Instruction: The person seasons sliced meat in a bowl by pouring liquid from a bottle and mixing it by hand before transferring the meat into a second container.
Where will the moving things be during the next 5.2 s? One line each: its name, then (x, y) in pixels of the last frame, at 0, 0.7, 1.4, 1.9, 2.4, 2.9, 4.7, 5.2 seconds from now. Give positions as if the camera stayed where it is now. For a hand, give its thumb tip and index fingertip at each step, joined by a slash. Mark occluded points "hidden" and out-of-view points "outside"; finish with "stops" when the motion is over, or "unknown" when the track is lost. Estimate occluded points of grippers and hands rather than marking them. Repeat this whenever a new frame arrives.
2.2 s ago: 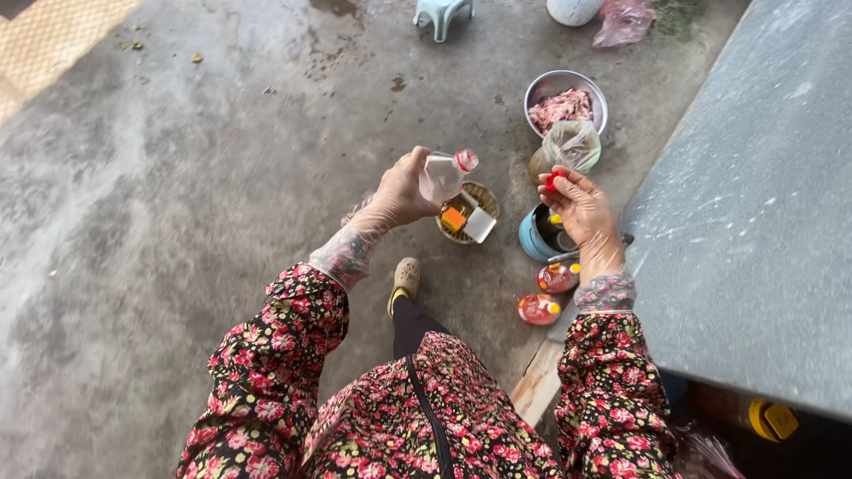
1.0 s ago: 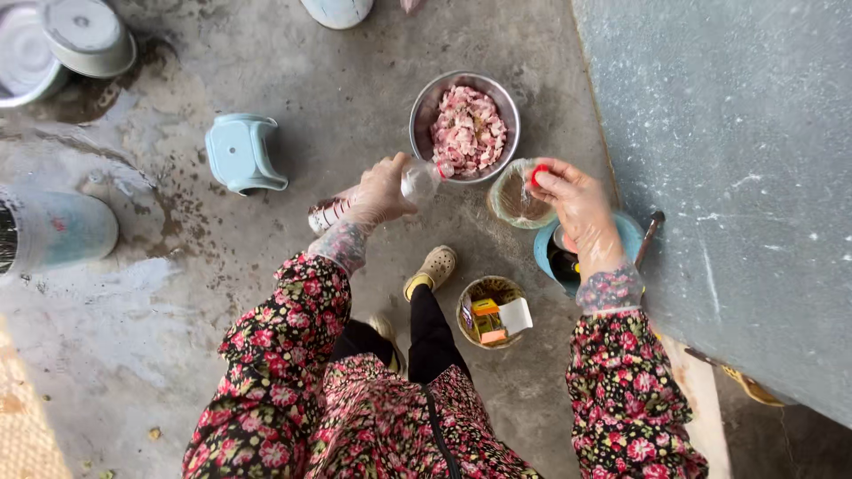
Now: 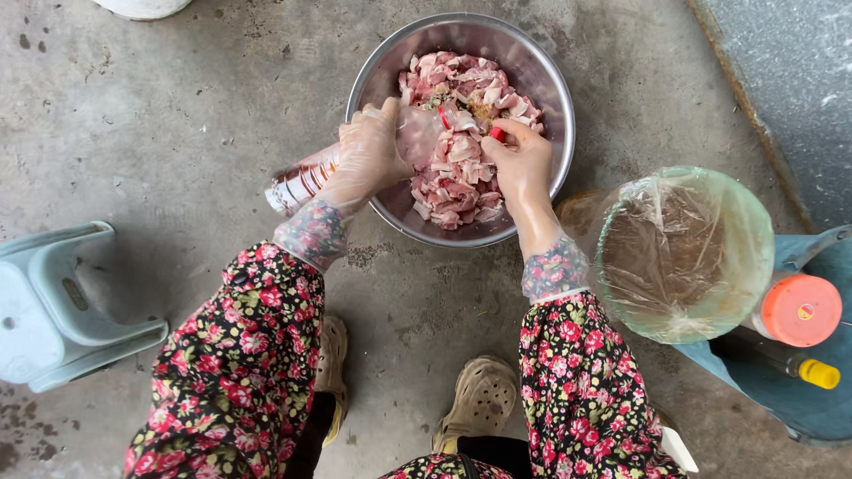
clear plastic bottle of amber liquid: (354, 158) (331, 156) (331, 149) (328, 139) (330, 133) (331, 133) hidden (808, 379)
red bottle cap: (498, 134) (498, 131) (495, 140) (491, 139) (491, 136) (489, 133) hidden outside
left hand: (411, 165)/(394, 115) (389, 173)/(383, 118) (394, 170)/(390, 112) (393, 155)/(391, 105) (393, 140)/(394, 97) (397, 145)/(396, 97) (456, 107)/(443, 26) (431, 110)/(422, 63)
right hand: (484, 140)/(490, 123) (488, 136)/(493, 118) (485, 145)/(489, 126) (481, 145)/(487, 126) (482, 143)/(486, 123) (480, 141)/(486, 121) outside outside

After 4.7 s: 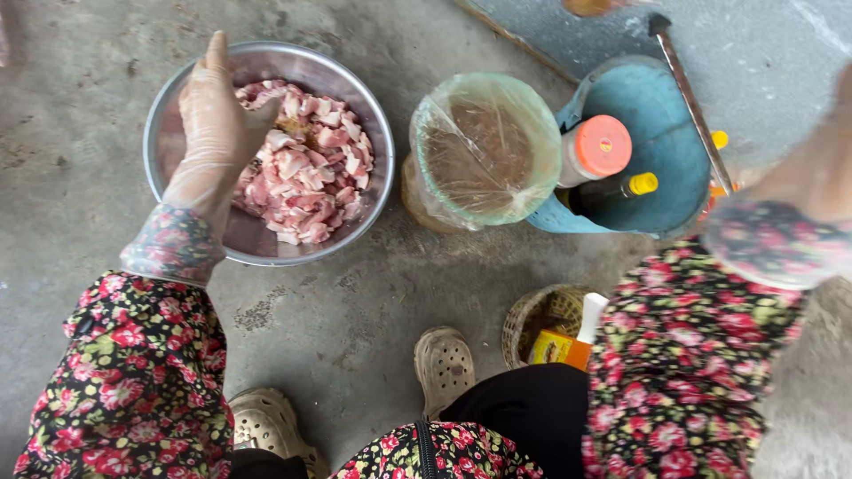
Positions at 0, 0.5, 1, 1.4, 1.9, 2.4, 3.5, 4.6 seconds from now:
clear plastic bottle of amber liquid: hidden (704, 160) (650, 142) (650, 142) hidden hidden hidden hidden
red bottle cap: hidden (792, 115) (678, 134) (678, 134) hidden hidden hidden hidden
stainless steel mixing bowl: (269, 153) (269, 153) (288, 129) (274, 144) (231, 160) stops
pile of sliced raw meat: (298, 162) (298, 162) (309, 138) (293, 150) (256, 165) (255, 167) (247, 172) (255, 171)
left hand: (278, 103)/(213, 32) (265, 123)/(232, 86) (223, 181)/(209, 182) (203, 205)/(195, 200) (225, 150)/(214, 163) (258, 156)/(249, 151) (246, 159)/(249, 162) (257, 194)/(241, 193)
right hand: outside (774, 133)/(792, 126) (574, 10)/(583, 6) (322, 144)/(331, 133) (275, 140)/(307, 111) (277, 160)/(272, 136) (269, 167)/(268, 156) (284, 164)/(259, 129)

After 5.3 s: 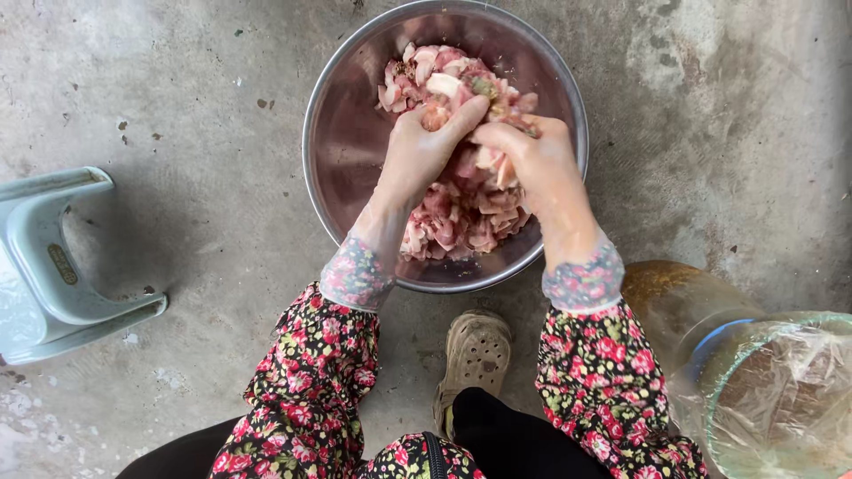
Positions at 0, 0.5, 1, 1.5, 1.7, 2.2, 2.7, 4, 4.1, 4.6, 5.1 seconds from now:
pile of sliced raw meat: (457, 149) (453, 153) (461, 156) (454, 167) (456, 156) (460, 164) (448, 164) (455, 143) (452, 146) (458, 129) (453, 151)
left hand: (478, 105)/(473, 119) (448, 178)/(416, 156) (461, 148)/(450, 133) (457, 150)/(446, 134) (469, 132)/(452, 131) (419, 115)/(376, 98) (443, 88)/(441, 82) (445, 180)/(405, 161) (456, 197)/(430, 192) (452, 152)/(422, 126) (449, 168)/(452, 164)
right hand: (487, 135)/(483, 140) (474, 181)/(478, 164) (474, 177)/(479, 162) (462, 165)/(468, 125) (469, 167)/(485, 112) (470, 72)/(497, 47) (442, 143)/(448, 119) (492, 189)/(492, 185) (473, 201)/(461, 190) (473, 160)/(505, 99) (482, 146)/(478, 131)

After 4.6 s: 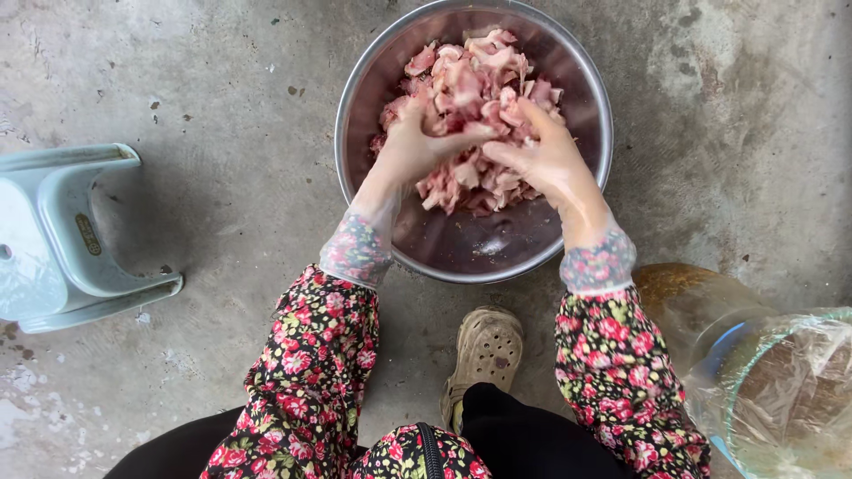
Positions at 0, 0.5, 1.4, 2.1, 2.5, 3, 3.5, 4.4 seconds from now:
pile of sliced raw meat: (473, 120) (466, 142) (475, 142) (465, 163) (464, 157) (460, 146) (472, 145) (465, 143)
left hand: (465, 143)/(436, 116) (461, 158)/(463, 156) (449, 135)/(416, 96) (477, 84)/(483, 109) (438, 132)/(399, 116) (440, 115)/(446, 102) (459, 117)/(456, 103) (463, 165)/(463, 161)
right hand: (487, 151)/(520, 93) (497, 138)/(491, 124) (512, 123)/(515, 105) (456, 149)/(468, 137) (535, 119)/(537, 133) (496, 137)/(499, 96) (515, 143)/(524, 102) (505, 145)/(519, 109)

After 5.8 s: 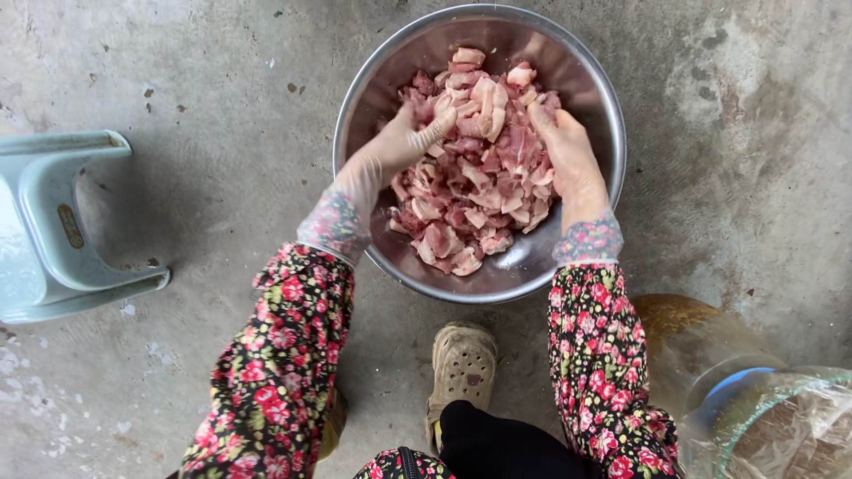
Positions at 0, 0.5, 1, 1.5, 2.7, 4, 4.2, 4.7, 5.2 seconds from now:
pile of sliced raw meat: (475, 162) (464, 163) (471, 151) (485, 152) (462, 174) (474, 183) (478, 180) (501, 179) (482, 180)
left hand: (456, 121)/(417, 97) (447, 99)/(463, 99) (455, 147)/(427, 127) (505, 129)/(504, 113) (425, 175)/(395, 156) (463, 186)/(469, 179) (479, 194)/(488, 182) (522, 175)/(510, 146) (472, 211)/(475, 204)
right hand: (528, 103)/(523, 103) (474, 146)/(482, 136) (539, 144)/(517, 144) (495, 173)/(502, 143) (436, 117)/(451, 91) (520, 188)/(495, 188) (516, 193)/(500, 179) (562, 162)/(569, 144) (498, 211)/(480, 203)

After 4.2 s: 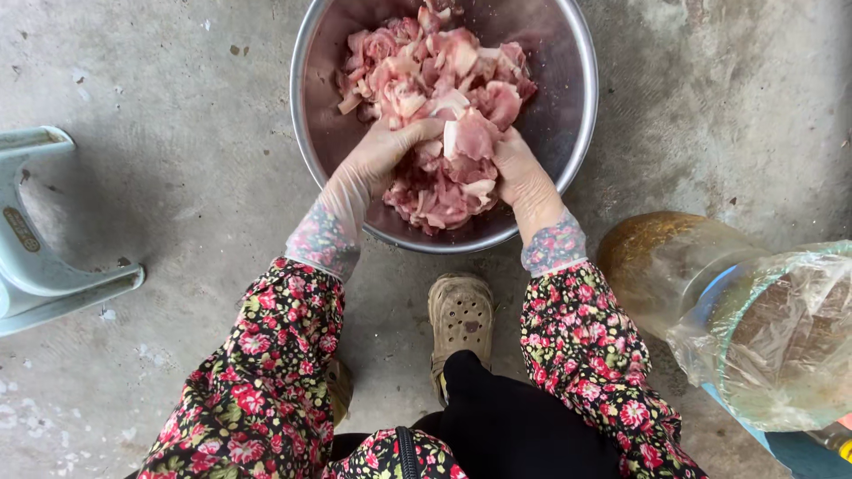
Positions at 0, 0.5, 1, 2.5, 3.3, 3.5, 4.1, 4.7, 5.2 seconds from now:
pile of sliced raw meat: (438, 117) (455, 106) (443, 117) (439, 98) (470, 140) (474, 145) (488, 137) (494, 133) (459, 130)
left hand: (438, 129)/(447, 117) (472, 93)/(457, 65) (435, 151)/(441, 146) (424, 108)/(421, 120) (462, 117)/(454, 112) (512, 74)/(476, 78) (486, 114)/(467, 82) (532, 140)/(514, 122) (492, 89)/(458, 40)
right hand: (480, 126)/(463, 116) (517, 77)/(523, 58) (464, 148)/(446, 144) (455, 118)/(462, 94) (522, 82)/(520, 91) (539, 88)/(526, 92) (529, 172)/(513, 177) (499, 163)/(521, 149) (527, 96)/(535, 95)

